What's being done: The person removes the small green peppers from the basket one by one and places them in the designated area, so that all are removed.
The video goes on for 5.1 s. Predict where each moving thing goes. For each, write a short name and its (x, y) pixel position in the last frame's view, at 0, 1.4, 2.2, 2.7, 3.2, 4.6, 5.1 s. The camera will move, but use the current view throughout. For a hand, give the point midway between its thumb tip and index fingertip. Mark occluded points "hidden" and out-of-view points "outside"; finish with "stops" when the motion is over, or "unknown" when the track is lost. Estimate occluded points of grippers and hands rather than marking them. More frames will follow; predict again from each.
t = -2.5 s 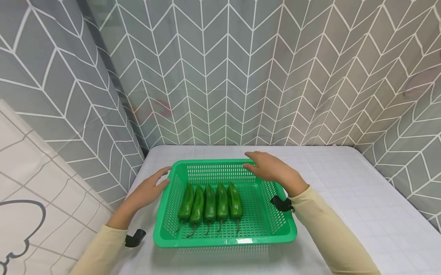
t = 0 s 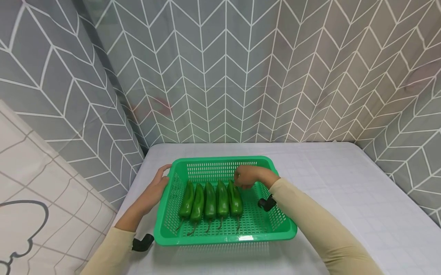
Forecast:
small green pepper: (235, 199) (238, 196) (238, 191) (242, 184) (247, 181) (263, 174) (267, 172)
right hand: (236, 187) (231, 187) (232, 181) (236, 174) (241, 170) (259, 164) (265, 164)

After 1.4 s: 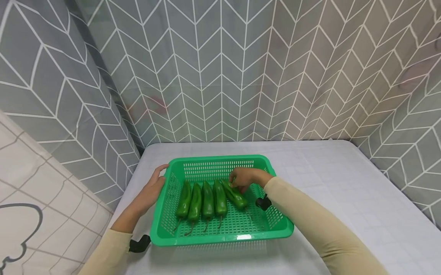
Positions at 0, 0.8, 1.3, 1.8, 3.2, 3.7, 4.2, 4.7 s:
small green pepper: (235, 196) (235, 190) (239, 183) (244, 180) (259, 173) (264, 171) (269, 169) (277, 169)
right hand: (228, 186) (229, 180) (233, 173) (238, 169) (256, 163) (261, 162) (267, 161) (274, 159)

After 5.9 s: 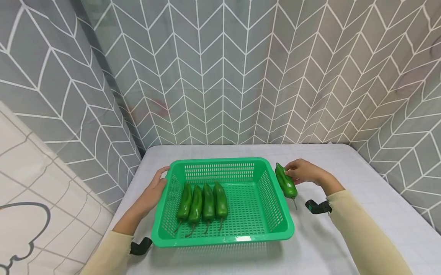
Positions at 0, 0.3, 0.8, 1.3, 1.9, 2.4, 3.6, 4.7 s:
small green pepper: (286, 182) (285, 187) (286, 192) (285, 192) (284, 189) stops
right hand: (284, 174) (284, 181) (284, 186) (284, 187) (284, 181) (280, 169) (270, 155) (259, 150)

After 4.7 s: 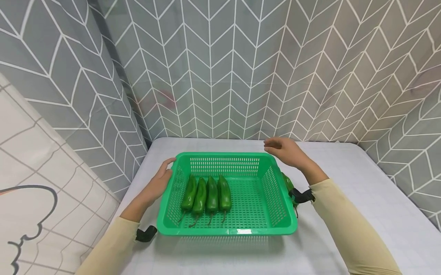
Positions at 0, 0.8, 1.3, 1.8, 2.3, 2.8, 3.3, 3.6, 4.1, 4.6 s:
right hand: (265, 147) (254, 147) (249, 148) (244, 150) (237, 155) (232, 159) (226, 164) (224, 167) (222, 174) (222, 184)

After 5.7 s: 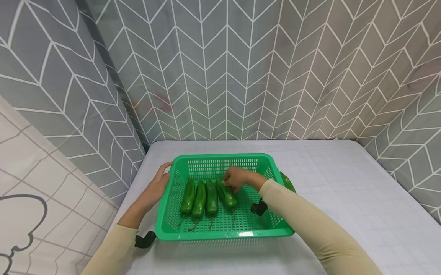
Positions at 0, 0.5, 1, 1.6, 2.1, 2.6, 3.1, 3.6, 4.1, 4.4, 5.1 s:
small green pepper: (227, 194) (226, 188) (227, 182) (233, 178) (240, 174) (248, 172) (254, 169) (261, 168) (266, 168) (270, 168) (282, 170)
right hand: (222, 185) (222, 177) (223, 172) (230, 167) (237, 164) (246, 161) (252, 159) (259, 158) (265, 159) (269, 160) (282, 160)

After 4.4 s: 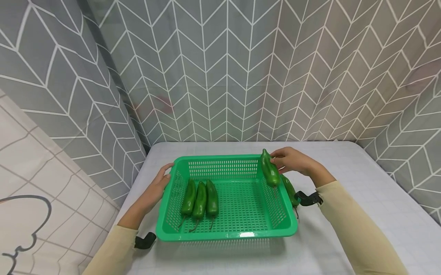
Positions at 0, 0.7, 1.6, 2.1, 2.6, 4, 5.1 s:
small green pepper: (270, 169) (282, 170) (290, 173) (295, 176) (300, 180) (300, 190) (301, 190)
right hand: (269, 160) (281, 161) (291, 164) (296, 167) (300, 172) (300, 182) (298, 172)

